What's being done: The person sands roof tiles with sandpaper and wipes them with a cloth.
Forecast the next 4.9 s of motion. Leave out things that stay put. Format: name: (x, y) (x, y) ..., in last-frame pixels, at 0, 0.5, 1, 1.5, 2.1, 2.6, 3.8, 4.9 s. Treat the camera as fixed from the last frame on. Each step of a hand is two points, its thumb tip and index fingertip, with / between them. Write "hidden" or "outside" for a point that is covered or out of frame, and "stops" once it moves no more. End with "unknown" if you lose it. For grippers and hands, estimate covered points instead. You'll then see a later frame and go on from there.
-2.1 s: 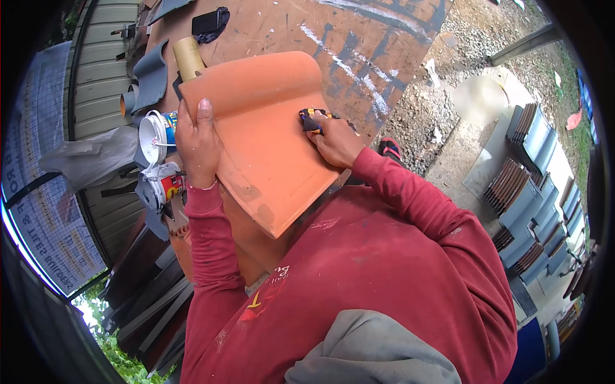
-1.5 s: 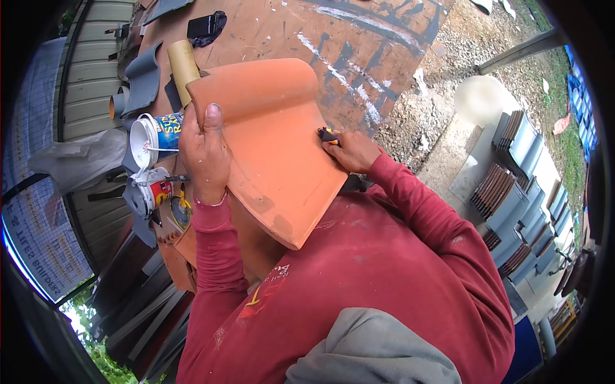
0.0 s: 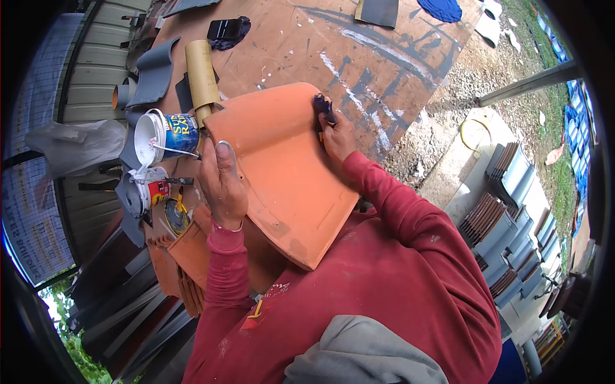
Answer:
terracotta roof tile: (283, 168) (288, 164) (294, 170) (298, 190) (316, 179) (327, 170) (347, 254) (295, 173)
blue, black and orange cloth: (324, 110) (330, 99) (359, 108) (363, 180) (360, 175) (364, 197) (410, 257) (372, 180)
left hand: (219, 144)/(224, 129) (226, 151)/(229, 146) (235, 157)/(235, 145) (248, 208)/(238, 189) (277, 196)/(265, 184) (301, 97)/(281, 101) (282, 249)/(272, 246) (230, 167)/(249, 160)
right hand: (316, 120)/(314, 101) (328, 91)/(329, 92) (357, 104)/(352, 110) (376, 185)/(363, 176) (364, 182)/(361, 175) (376, 213)/(362, 204) (403, 259)/(389, 242) (357, 192)/(352, 182)

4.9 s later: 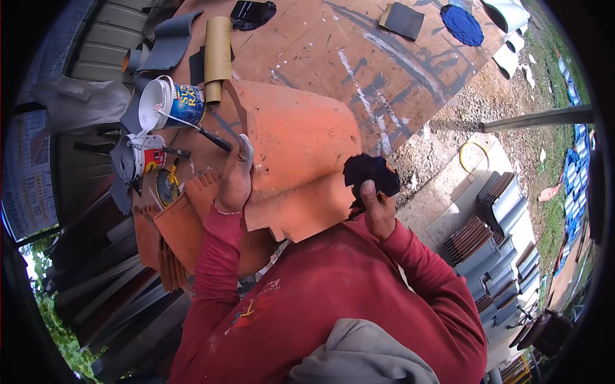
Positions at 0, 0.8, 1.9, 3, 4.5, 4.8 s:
terracotta roof tile: (296, 158) (333, 164) (328, 148) (310, 161) (321, 170) (313, 164)
blue, black and orange cloth: (370, 177) (286, 55) (332, 175) (338, 209) (353, 171) (362, 161)
left hand: (234, 141)/(253, 139) (308, 125)/(315, 141) (273, 123)/(297, 134) (259, 131)/(269, 127) (283, 124)/(284, 110) (260, 131)/(265, 118)
right hand: (355, 185)/(350, 176) (291, 61)/(279, 65) (329, 220)/(322, 185) (339, 213)/(325, 203) (343, 193)/(347, 168) (357, 173)/(357, 159)

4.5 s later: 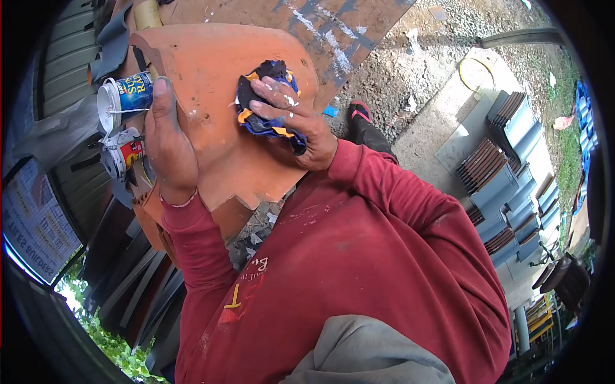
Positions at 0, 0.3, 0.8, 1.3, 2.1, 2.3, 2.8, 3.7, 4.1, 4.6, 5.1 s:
terracotta roof tile: (229, 115) (228, 111) (221, 116) (228, 123) (280, 127) (274, 63) (231, 119) (233, 116) (283, 48) (318, 38) (219, 127)
blue, black and orange cloth: (269, 104) (292, 87) (256, 83) (272, 37) (122, 65) (198, 143) (257, 35) (305, 135) (325, 202) (411, 155) (239, 58)
left hand: (153, 89)/(168, 70) (147, 104)/(163, 84) (158, 131)/(168, 105) (193, 178)/(196, 150) (260, 186)/(246, 153) (249, 168)/(239, 141) (192, 168)/(200, 146) (159, 114)/(153, 88) (193, 38)/(129, 59) (203, 32)/(218, 33) (134, 189)/(146, 199)
right hand: (270, 133)/(252, 104) (285, 104)/(286, 86) (253, 103)/(234, 75) (263, 48)/(259, 29) (145, 118)/(110, 85) (235, 207)/(203, 188) (256, 56)/(246, 28) (308, 156)/(298, 129) (295, 198)/(302, 170) (363, 150)/(369, 129) (243, 72)/(220, 67)

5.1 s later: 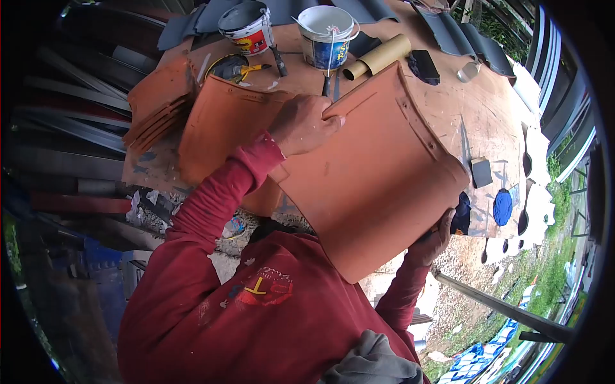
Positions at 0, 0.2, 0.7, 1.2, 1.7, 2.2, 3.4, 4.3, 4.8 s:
terracotta roof tile: (370, 173) (317, 152) (262, 140) (235, 164) stops
terracotta roof tile: (159, 88) (159, 88) (159, 88) (159, 88) (175, 100) (172, 102) (334, 128) (405, 150) (416, 169)
blue, black and orange cloth: (460, 213) (407, 166) (317, 112) (341, 113) (155, 108) (172, 109) (339, 216) (481, 202) (440, 195)
left hand: (345, 118)/(316, 122) (256, 123)/(239, 132) (192, 119)/(187, 129) (137, 96)/(137, 105) (133, 94)/(131, 97) (135, 91)/(137, 90) (379, 52)/(395, 31) (459, 119)/(464, 116) (477, 148)/(481, 142)
right hand: (455, 216)/(447, 196) (395, 166)/(386, 156) (307, 111)/(308, 109) (351, 101)/(350, 117) (150, 88)/(162, 86) (173, 93)/(178, 92) (354, 208)/(353, 205) (474, 197)/(484, 196) (433, 192)/(443, 188)

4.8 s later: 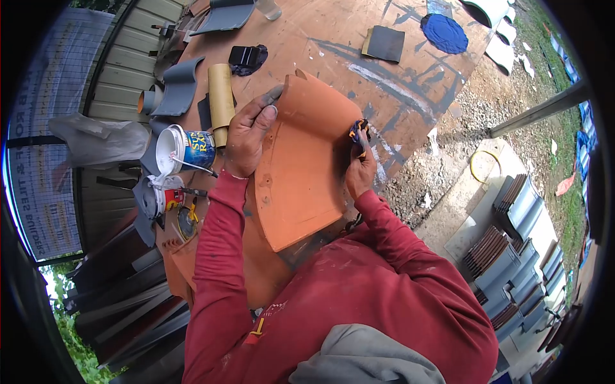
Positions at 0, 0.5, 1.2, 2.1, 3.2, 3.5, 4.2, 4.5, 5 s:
terracotta roof tile: (306, 161) (317, 165) (297, 170) (281, 175) (289, 177) (286, 191) (296, 197) (297, 193) (303, 181)
blue, black and orange cloth: (358, 137) (354, 94) (293, 155) (291, 175) (271, 202) (329, 157) (336, 129) (351, 154) (349, 215)
left hand: (273, 109)/(279, 87) (291, 124)/(291, 102) (221, 121)/(254, 109) (235, 122)/(250, 135) (235, 142)/(239, 147) (231, 161)/(237, 162) (247, 164)/(246, 159) (248, 161)/(246, 159) (267, 130)/(261, 140)
right hand: (348, 146)/(354, 129) (354, 103)/(346, 107) (292, 174)/(276, 157) (287, 194)/(278, 175) (282, 235)/(263, 224) (329, 168)/(323, 159) (315, 138)/(312, 121) (349, 152)/(347, 152) (349, 237)/(343, 226)

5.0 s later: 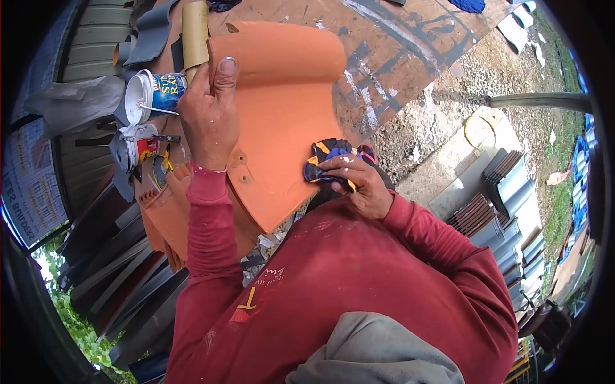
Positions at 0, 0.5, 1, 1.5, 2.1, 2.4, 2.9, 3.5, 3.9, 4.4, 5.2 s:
terracotta roof tile: (279, 120) (288, 107) (278, 103) (282, 100) (295, 98) stops
blue, black and orange cloth: (332, 162) (271, 144) (271, 170) (367, 127) (422, 127) (401, 58) stops
dark sandpaper sheet: outside outside outside outside outside outside outside (389, 91) (328, 125) (335, 119) (345, 114)
left hand: (230, 57)/(226, 72) (249, 40)/(238, 56) (211, 61)/(213, 79) (209, 69)/(217, 65) (228, 66)/(221, 68) (274, 62)/(262, 48) unknown
right hand: (331, 188)/(325, 175) (284, 191)/(258, 169) (281, 210)/(256, 195) (378, 124)/(370, 121) (442, 121)/(434, 115) (416, 35)/(431, 29) outside/(415, 7) (413, 91)/(415, 75) (321, 137)/(326, 123) (330, 128)/(337, 115) (334, 124)/(341, 114)

